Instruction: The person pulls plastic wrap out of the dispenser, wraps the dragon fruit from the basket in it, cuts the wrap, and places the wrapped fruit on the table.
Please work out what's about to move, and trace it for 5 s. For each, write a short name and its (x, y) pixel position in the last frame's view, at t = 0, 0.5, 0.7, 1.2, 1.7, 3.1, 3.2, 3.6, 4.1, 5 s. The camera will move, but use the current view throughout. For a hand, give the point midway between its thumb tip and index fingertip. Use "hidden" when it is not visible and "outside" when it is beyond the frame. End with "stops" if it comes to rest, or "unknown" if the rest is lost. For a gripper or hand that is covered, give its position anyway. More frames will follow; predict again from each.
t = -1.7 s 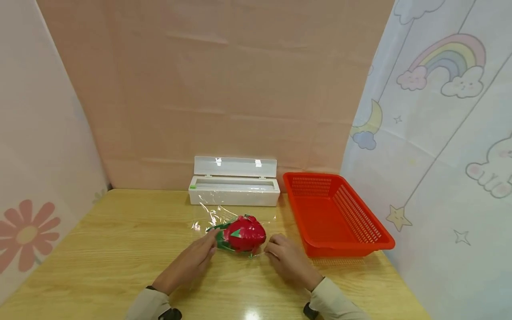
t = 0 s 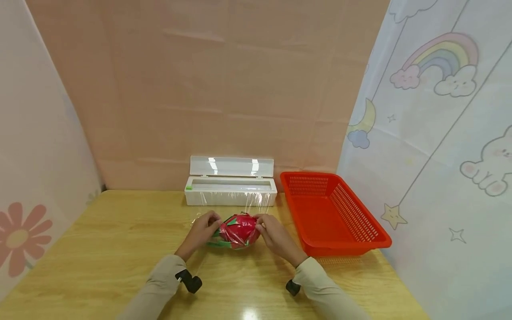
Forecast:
red and green dragon fruit: (237, 231) (237, 231) (237, 231) (239, 227) (240, 227) (243, 218) (243, 217) (241, 217) stops
clear plastic wrap sheet: (233, 214) (233, 210) (233, 210) (234, 208) stops
left hand: (222, 223) (224, 219) (225, 218) (237, 231) (239, 234) (245, 222) (245, 221) (245, 219) (242, 218) (234, 222)
right hand: (259, 230) (259, 226) (260, 227) (260, 224) (257, 217) (256, 231) (256, 230) (251, 225) (251, 217) (253, 216)

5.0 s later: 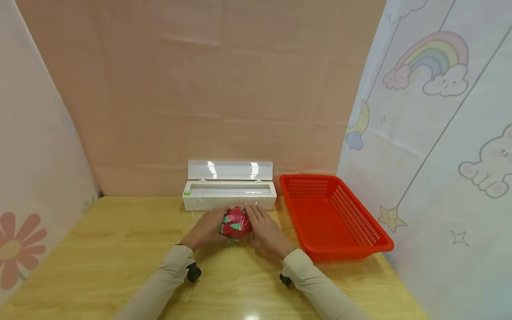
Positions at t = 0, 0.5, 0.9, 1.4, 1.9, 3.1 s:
red and green dragon fruit: (236, 223) (237, 226) (237, 228) (237, 231) (236, 233) (236, 242)
clear plastic wrap sheet: (234, 212) (234, 213) (233, 213) (233, 215) (232, 216) (231, 224)
left hand: (233, 228) (234, 230) (234, 232) (234, 235) (232, 233) (227, 238)
right hand: (252, 222) (253, 227) (253, 230) (254, 233) (254, 234) (252, 246)

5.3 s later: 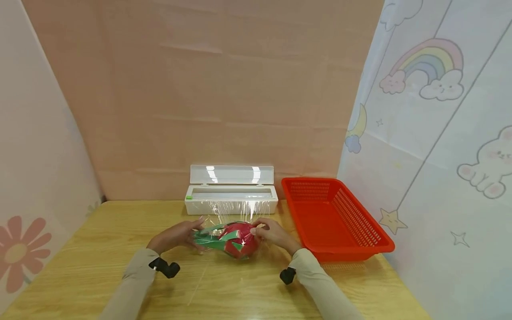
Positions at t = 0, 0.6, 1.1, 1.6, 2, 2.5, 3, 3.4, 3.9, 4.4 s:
right hand: (254, 233) (254, 228) (253, 224) (252, 229) (252, 219) (248, 205) (237, 198) (234, 198) (227, 198) (217, 198)

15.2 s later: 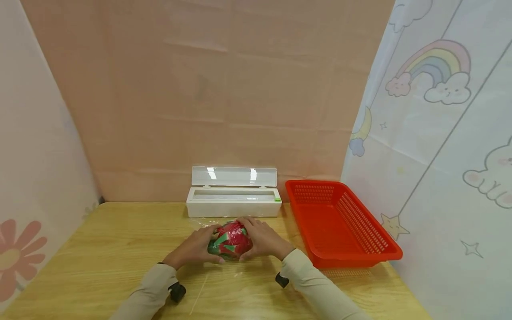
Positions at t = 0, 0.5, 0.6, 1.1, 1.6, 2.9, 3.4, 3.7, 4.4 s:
right hand: (240, 242) (247, 234) (250, 231) (257, 233) (261, 235) (262, 227) (263, 228) (271, 218) (247, 247)

